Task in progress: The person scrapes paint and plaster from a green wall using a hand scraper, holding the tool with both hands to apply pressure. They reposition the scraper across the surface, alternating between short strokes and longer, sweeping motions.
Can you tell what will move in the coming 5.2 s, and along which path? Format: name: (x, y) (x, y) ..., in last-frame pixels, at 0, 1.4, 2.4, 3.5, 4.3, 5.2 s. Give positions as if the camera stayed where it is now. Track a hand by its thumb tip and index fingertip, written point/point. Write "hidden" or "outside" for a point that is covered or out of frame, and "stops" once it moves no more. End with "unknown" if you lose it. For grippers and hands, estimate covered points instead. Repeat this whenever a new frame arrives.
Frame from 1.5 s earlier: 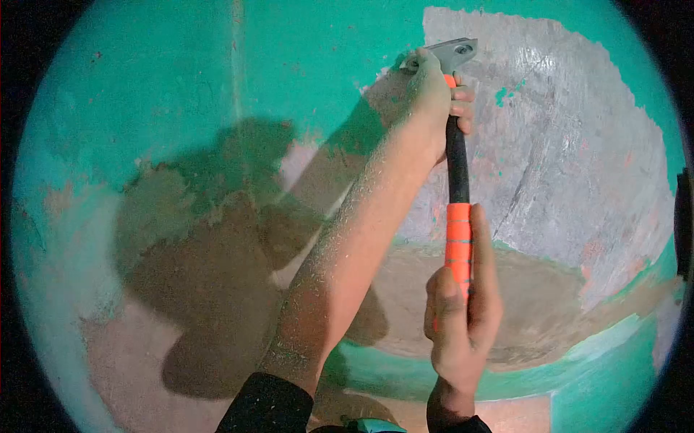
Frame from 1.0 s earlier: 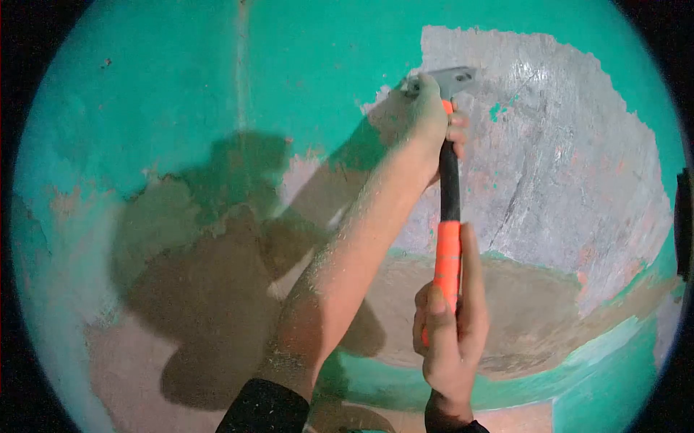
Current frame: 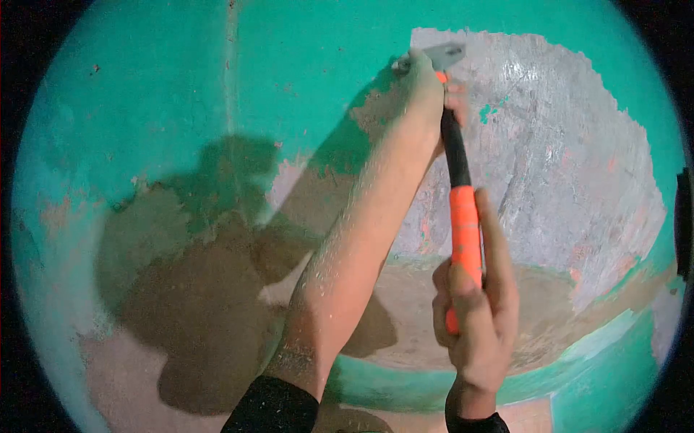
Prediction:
orange and black hand scraper: (459, 168) (461, 161) (433, 232) (433, 246) (437, 207) (441, 192)
left hand: (419, 51)/(442, 80) (410, 43)/(449, 69) (409, 107)/(436, 143) (440, 162)/(410, 118) (434, 133)/(405, 92) (436, 121)/(403, 82)
right hand: (464, 270)/(481, 209) (453, 269)/(483, 201) (426, 313)/(443, 266) (431, 304)/(443, 266) (443, 286)/(450, 240) (446, 279)/(459, 227)

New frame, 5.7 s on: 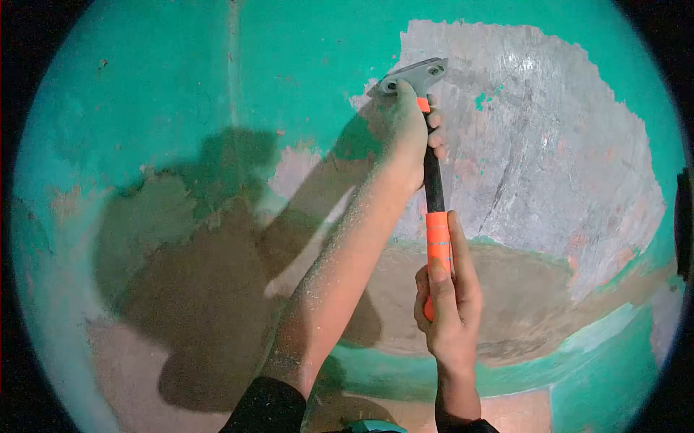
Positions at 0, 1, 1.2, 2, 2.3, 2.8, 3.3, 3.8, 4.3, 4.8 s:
orange and black hand scraper: (435, 191) (430, 164) (430, 185) (429, 163) (434, 164) (438, 129) (441, 116) (447, 139) (452, 125) (469, 101)
left hand: (407, 83)/(432, 106) (411, 59)/(432, 82) (415, 73)/(433, 98) (412, 61)/(431, 82) (416, 54)/(435, 77) (413, 35)/(438, 57) (413, 25)/(439, 49) (427, 40)/(445, 64) (428, 27)/(445, 50) (445, 23)/(462, 43)
right hand: (439, 265)/(451, 223) (426, 246)/(443, 199) (426, 255)/(444, 208) (423, 254)/(449, 192) (429, 246)/(452, 186) (442, 216)/(454, 164) (445, 208)/(459, 153) (446, 231)/(463, 171) (459, 219)/(473, 161) (474, 214)/(483, 155)

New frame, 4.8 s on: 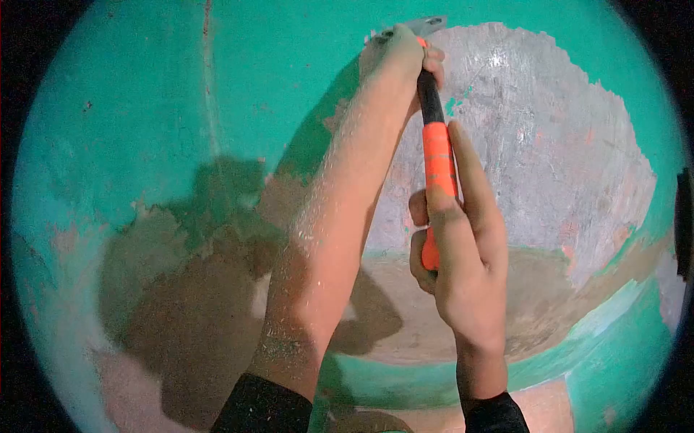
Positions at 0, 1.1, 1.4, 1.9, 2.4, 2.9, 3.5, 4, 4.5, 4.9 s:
orange and black hand scraper: (432, 109) (393, 234) (386, 218) (385, 210) (389, 220) (384, 192) (387, 186) (386, 191) (394, 189) (392, 172)
left hand: (405, 34)/(423, 52) (372, 124)/(400, 152) (363, 110)/(390, 137) (360, 106)/(385, 129) (365, 113)/(390, 137) (368, 91)/(385, 114) (362, 87)/(385, 106) (360, 88)/(386, 110) (365, 86)/(390, 109) (367, 69)/(392, 93)
right hand: (440, 221)/(448, 161) (388, 318)/(408, 275) (386, 298)/(406, 256) (384, 296)/(405, 242) (385, 303)/(395, 257) (383, 284)/(389, 239) (391, 280)/(393, 231) (392, 273)/(392, 229) (399, 281)/(401, 230) (394, 267)/(398, 207)

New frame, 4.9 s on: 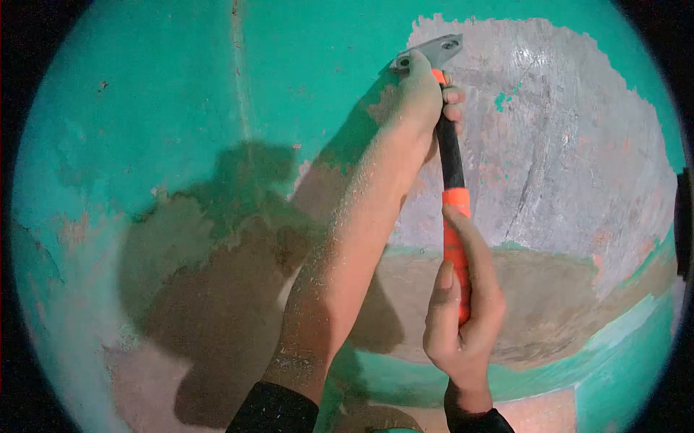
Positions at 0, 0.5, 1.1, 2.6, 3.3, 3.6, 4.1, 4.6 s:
orange and black hand scraper: (452, 169) (455, 174) (470, 139) (474, 91) (470, 100) (435, 241) (432, 233) (439, 222)
left hand: (420, 55)/(446, 82) (425, 53)/(447, 81) (418, 29)/(450, 51) (439, 3)/(459, 23) (433, 13)/(459, 43) (409, 125)/(437, 158) (408, 116)/(440, 141) (409, 106)/(440, 132)
right hand: (453, 275)/(463, 209) (457, 268)/(461, 214) (486, 245)/(481, 191) (493, 199)/(487, 140) (489, 204)/(484, 149) (427, 326)/(453, 282) (425, 312)/(456, 273) (439, 312)/(453, 272)

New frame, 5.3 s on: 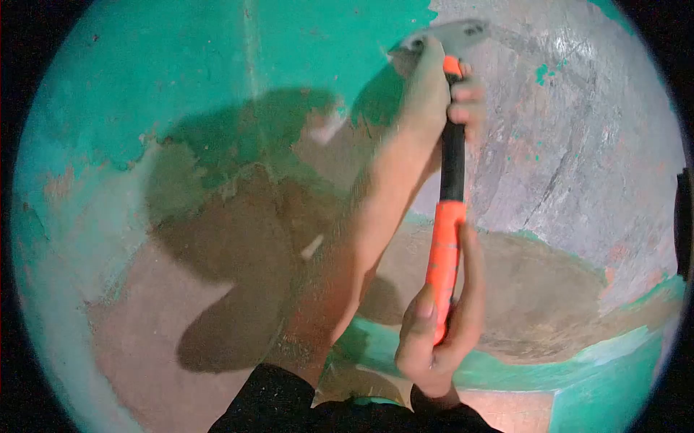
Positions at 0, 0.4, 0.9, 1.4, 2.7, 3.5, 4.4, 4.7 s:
orange and black hand scraper: (452, 178) (461, 177) (462, 166) (470, 184) (469, 150) (461, 155) (463, 136) (460, 129)
right hand: (430, 296)/(463, 237) (437, 299)/(481, 233) (432, 294)/(482, 227) (447, 295)/(491, 230) (445, 287)/(494, 213) (441, 292)/(474, 226) (437, 286)/(480, 209) (435, 276)/(472, 203)

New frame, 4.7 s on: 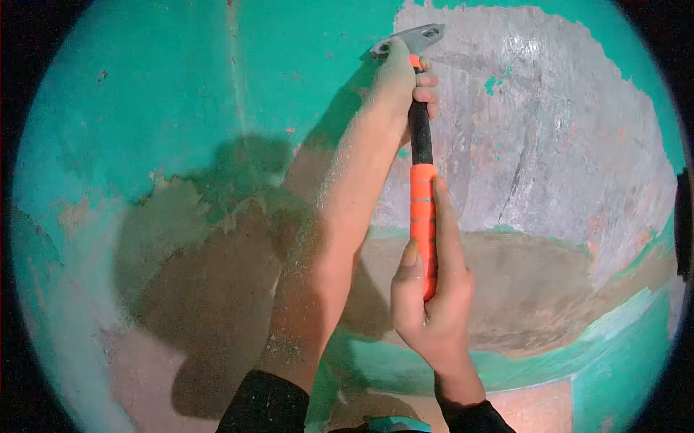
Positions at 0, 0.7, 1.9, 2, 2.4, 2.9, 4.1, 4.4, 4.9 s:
orange and black hand scraper: (422, 146) (437, 142) (440, 140) (437, 107) (442, 101) (435, 140) (431, 234) (420, 222) (401, 213)
left hand: (403, 47)/(426, 70) (405, 40)/(424, 64) (413, 39)/(428, 58) (411, 19)/(424, 34) (409, 23)/(426, 42) (407, 46)/(424, 70) (391, 148)/(420, 170) (385, 131)/(415, 150) (378, 111)/(401, 140)
right hand: (420, 259)/(439, 200) (443, 244)/(457, 182) (452, 245)/(466, 176) (455, 226)/(463, 157) (464, 217)/(470, 150) (436, 249)/(463, 178) (445, 309)/(459, 274) (430, 300)/(446, 261) (403, 298)/(417, 254)

